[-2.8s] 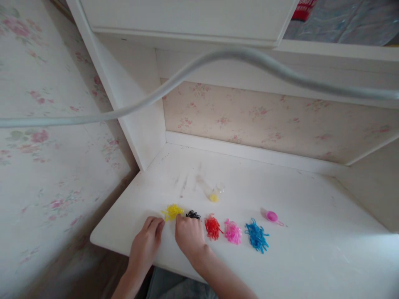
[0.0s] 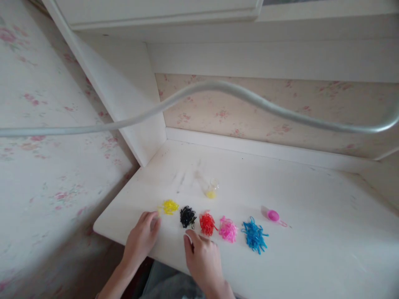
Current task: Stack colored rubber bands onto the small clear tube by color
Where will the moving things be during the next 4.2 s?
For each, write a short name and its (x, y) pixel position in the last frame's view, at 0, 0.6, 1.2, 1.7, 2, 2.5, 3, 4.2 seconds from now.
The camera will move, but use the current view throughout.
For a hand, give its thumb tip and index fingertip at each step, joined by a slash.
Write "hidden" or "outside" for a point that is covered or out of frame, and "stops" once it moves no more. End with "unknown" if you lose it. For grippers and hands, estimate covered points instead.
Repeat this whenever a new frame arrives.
yellow rubber band: hidden (170, 213) (214, 184) hidden hidden hidden hidden hidden
yellow rubber band: hidden hidden (154, 206) (159, 205) (193, 189) (216, 182) hidden hidden
left hand: (159, 218)/(159, 214) (158, 216)/(159, 213) (151, 212)/(152, 209) (159, 210)/(158, 203) (193, 191)/(194, 187) (214, 183)/(216, 178) (195, 186)/(198, 184) (159, 215)/(161, 212)
right hand: (190, 236)/(186, 238) (176, 220)/(173, 221) (218, 187)/(217, 187) (222, 190)/(221, 190) (220, 242)/(216, 241) (222, 252)/(216, 246) (222, 251)/(215, 246) (177, 210)/(176, 214)

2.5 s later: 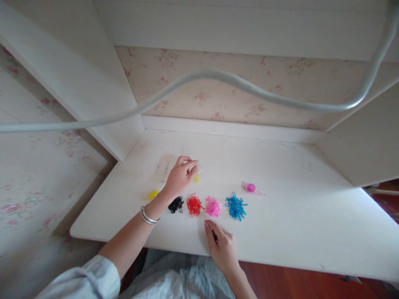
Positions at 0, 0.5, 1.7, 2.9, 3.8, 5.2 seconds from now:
yellow rubber band: hidden hidden (158, 198) (169, 186) (196, 167) hidden
yellow rubber band: hidden hidden hidden (144, 201) (143, 200) (189, 167)
left hand: (197, 167)/(198, 163) (177, 173)/(181, 170) (145, 207)/(147, 204) (141, 206)/(143, 203) (139, 205)/(141, 206) (187, 167)/(190, 166)
right hand: (209, 227)/(203, 223) (209, 226)/(203, 223) (163, 199)/(163, 203) (172, 187)/(170, 189) (201, 165)/(200, 164) (183, 222)/(179, 222)

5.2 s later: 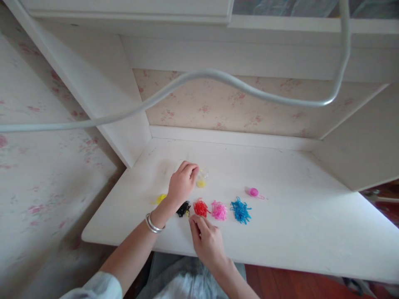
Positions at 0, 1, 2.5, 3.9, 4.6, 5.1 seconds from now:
left hand: (197, 170)/(199, 169) (162, 203)/(162, 199) (151, 206)/(152, 205) stops

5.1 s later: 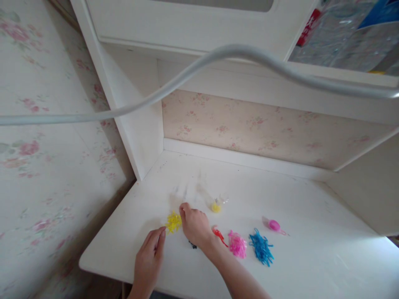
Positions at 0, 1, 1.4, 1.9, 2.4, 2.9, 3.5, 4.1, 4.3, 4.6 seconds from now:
yellow rubber band: (180, 212) (228, 195) hidden hidden hidden hidden hidden hidden hidden hidden
yellow rubber band: hidden (169, 229) (179, 227) (230, 197) hidden hidden hidden hidden hidden hidden
yellow rubber band: hidden hidden hidden hidden hidden hidden hidden (213, 211) (219, 205) (228, 197)
left hand: (165, 235)/(166, 230) (169, 236)/(168, 236) (180, 232)/(179, 226) (230, 196)/(228, 194) (224, 192)/(223, 190) (172, 229)/(170, 225) (168, 230)/(168, 228) (167, 227)/(167, 223) stops
right hand: (184, 211)/(182, 212) (233, 192)/(228, 191) (233, 191)/(227, 189) (246, 254)/(238, 249) (241, 262)/(233, 259) (205, 246)/(201, 244) (191, 229)/(186, 230) (218, 213)/(212, 215) (224, 207)/(219, 208) (234, 199)/(228, 199)

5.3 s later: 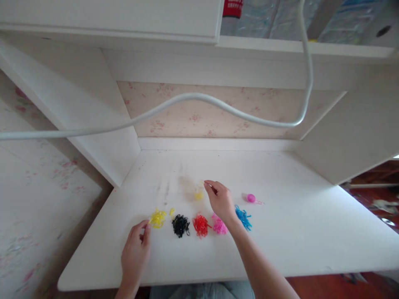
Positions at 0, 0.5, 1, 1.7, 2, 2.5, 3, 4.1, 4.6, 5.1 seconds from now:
yellow rubber band: (150, 222) (149, 225) (177, 209) (201, 185) hidden hidden hidden hidden hidden hidden
yellow rubber band: (172, 212) (172, 212) (172, 212) (172, 212) (172, 212) (173, 212) (166, 207) (200, 188) hidden hidden
yellow rubber band: hidden hidden hidden hidden hidden hidden hidden (151, 226) (194, 181) (198, 183)
left hand: (148, 225)/(148, 222) (146, 232)/(147, 227) (176, 214)/(175, 210) (197, 183)/(200, 180) (167, 204)/(169, 201) (153, 234)/(151, 228) (151, 232)/(151, 229) (149, 232)/(151, 229) (192, 185)/(194, 180) (195, 184)/(199, 178)
right hand: (208, 184)/(203, 183) (207, 185)/(202, 184) (213, 199)/(206, 197) (204, 238)/(197, 242) (194, 225)/(189, 228) (177, 210)/(175, 211) (167, 204)/(167, 208) (203, 183)/(204, 184) (198, 220)/(194, 223) (196, 224)/(192, 228)

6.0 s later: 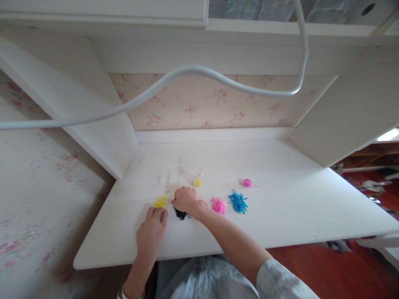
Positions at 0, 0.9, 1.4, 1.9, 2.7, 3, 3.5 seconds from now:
yellow rubber band: (173, 202) (191, 175) (198, 171) (199, 174) hidden hidden hidden
yellow rubber band: hidden hidden hidden (158, 209) (198, 170) hidden hidden
left hand: (165, 212)/(163, 211) (157, 213)/(158, 213) (155, 214)/(157, 216) (158, 210)/(160, 212) (196, 167)/(199, 168) (171, 184)/(174, 182) (156, 214)/(155, 210)
right hand: (175, 201)/(178, 198) (193, 173)/(192, 177) (202, 165)/(200, 170) (204, 167)/(202, 170) (191, 224)/(189, 232) (187, 225)/(185, 232) (171, 198)/(169, 196)

